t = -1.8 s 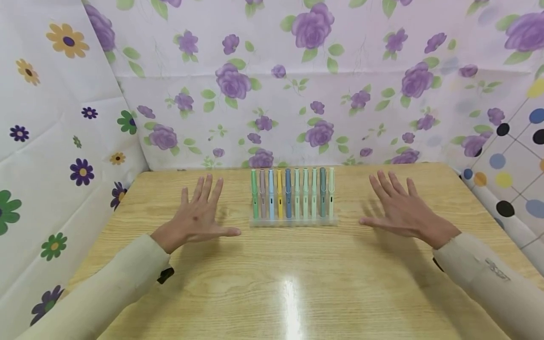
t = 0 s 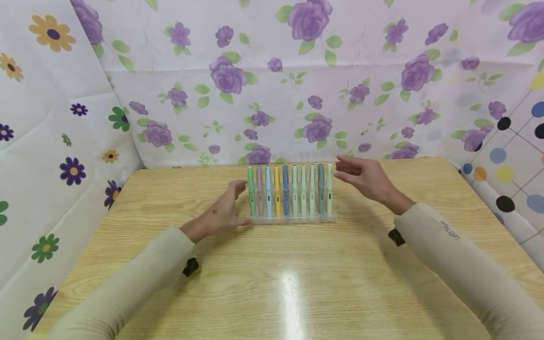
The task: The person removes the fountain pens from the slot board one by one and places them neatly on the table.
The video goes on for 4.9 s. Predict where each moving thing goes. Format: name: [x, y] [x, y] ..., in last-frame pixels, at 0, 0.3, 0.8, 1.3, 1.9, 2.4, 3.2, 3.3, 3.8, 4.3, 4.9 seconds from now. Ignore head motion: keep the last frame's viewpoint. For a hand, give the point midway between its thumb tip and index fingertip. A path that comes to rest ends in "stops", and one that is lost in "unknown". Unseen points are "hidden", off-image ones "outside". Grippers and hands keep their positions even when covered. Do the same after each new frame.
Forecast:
pale cream fountain pen: [330, 190] [330, 190] [330, 189] [331, 189] [340, 185] [345, 191] [355, 199] [355, 201] [354, 206] stops
right hand: [331, 166] [329, 166] [325, 168] [326, 166] [336, 159] [340, 165] [346, 173] [346, 175] [346, 182] stops

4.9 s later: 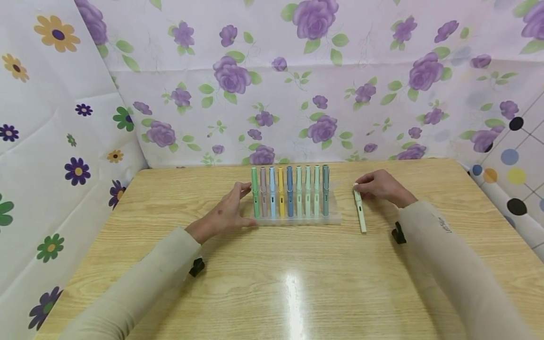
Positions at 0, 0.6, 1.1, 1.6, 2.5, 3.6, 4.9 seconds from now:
right hand: [349, 186] [350, 186] [351, 187] [352, 187] [355, 192] [345, 173] [324, 166]

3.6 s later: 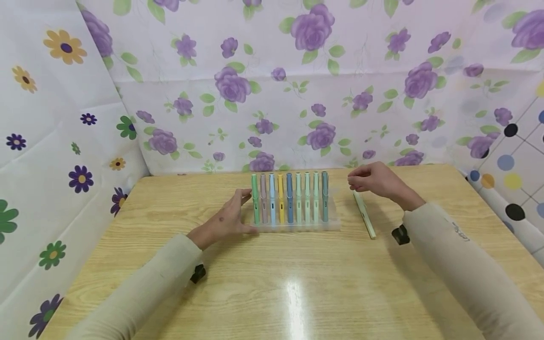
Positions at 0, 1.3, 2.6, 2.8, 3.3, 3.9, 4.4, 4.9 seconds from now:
gray-teal fountain pen: [325, 196] [325, 197] [331, 191] [335, 191] [348, 193] [364, 196] [377, 198] [379, 205]
right hand: [344, 178] [323, 172] [327, 165] [331, 165] [343, 166] [355, 168] [367, 170] [368, 178]

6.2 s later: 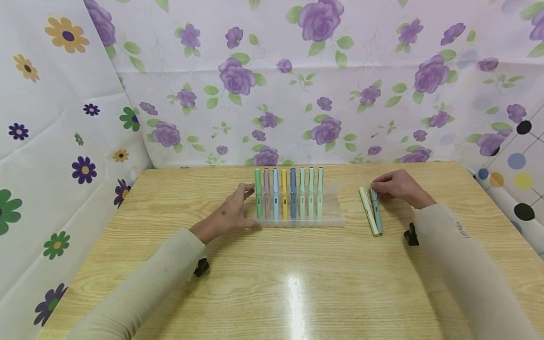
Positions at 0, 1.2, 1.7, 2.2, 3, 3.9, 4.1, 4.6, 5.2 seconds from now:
mint green fountain pen: [320, 193] [320, 193] [320, 193] [320, 193] [320, 193] [320, 193] [321, 192] [330, 187] [350, 191]
right hand: [365, 184] [363, 189] [365, 184] [353, 175] [333, 169] [315, 171] [316, 168] [326, 161] [344, 162]

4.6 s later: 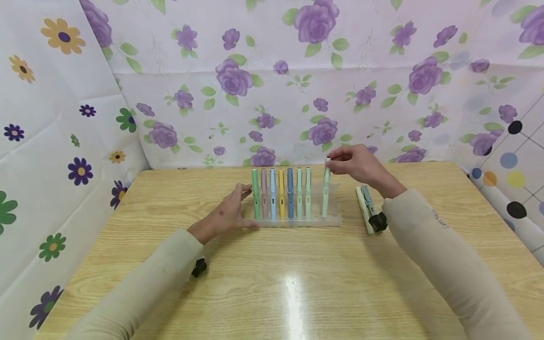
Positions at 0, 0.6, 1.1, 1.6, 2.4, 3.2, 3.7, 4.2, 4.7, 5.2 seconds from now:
mint green fountain pen: [326, 187] [347, 190] [366, 193] [380, 195] [383, 205] [376, 209] stops
right hand: [323, 162] [340, 162] [357, 164] [368, 166] [372, 179] [366, 186] [365, 187] [368, 183] [362, 173] [348, 169]

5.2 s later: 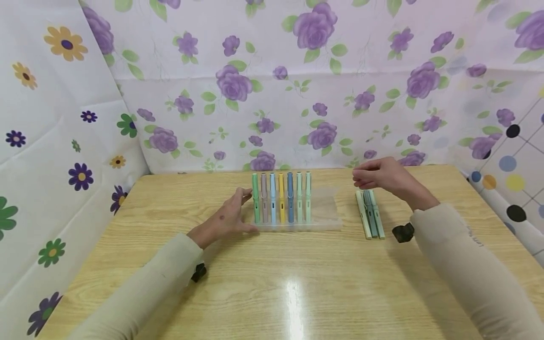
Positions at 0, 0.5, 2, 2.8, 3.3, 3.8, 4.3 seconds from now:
mint green fountain pen: [309, 197] [309, 197] [308, 196] [318, 190] [330, 191] [346, 191] [366, 191]
right hand: [348, 173] [336, 171] [303, 174] [314, 164] [325, 164] [341, 162] [360, 163]

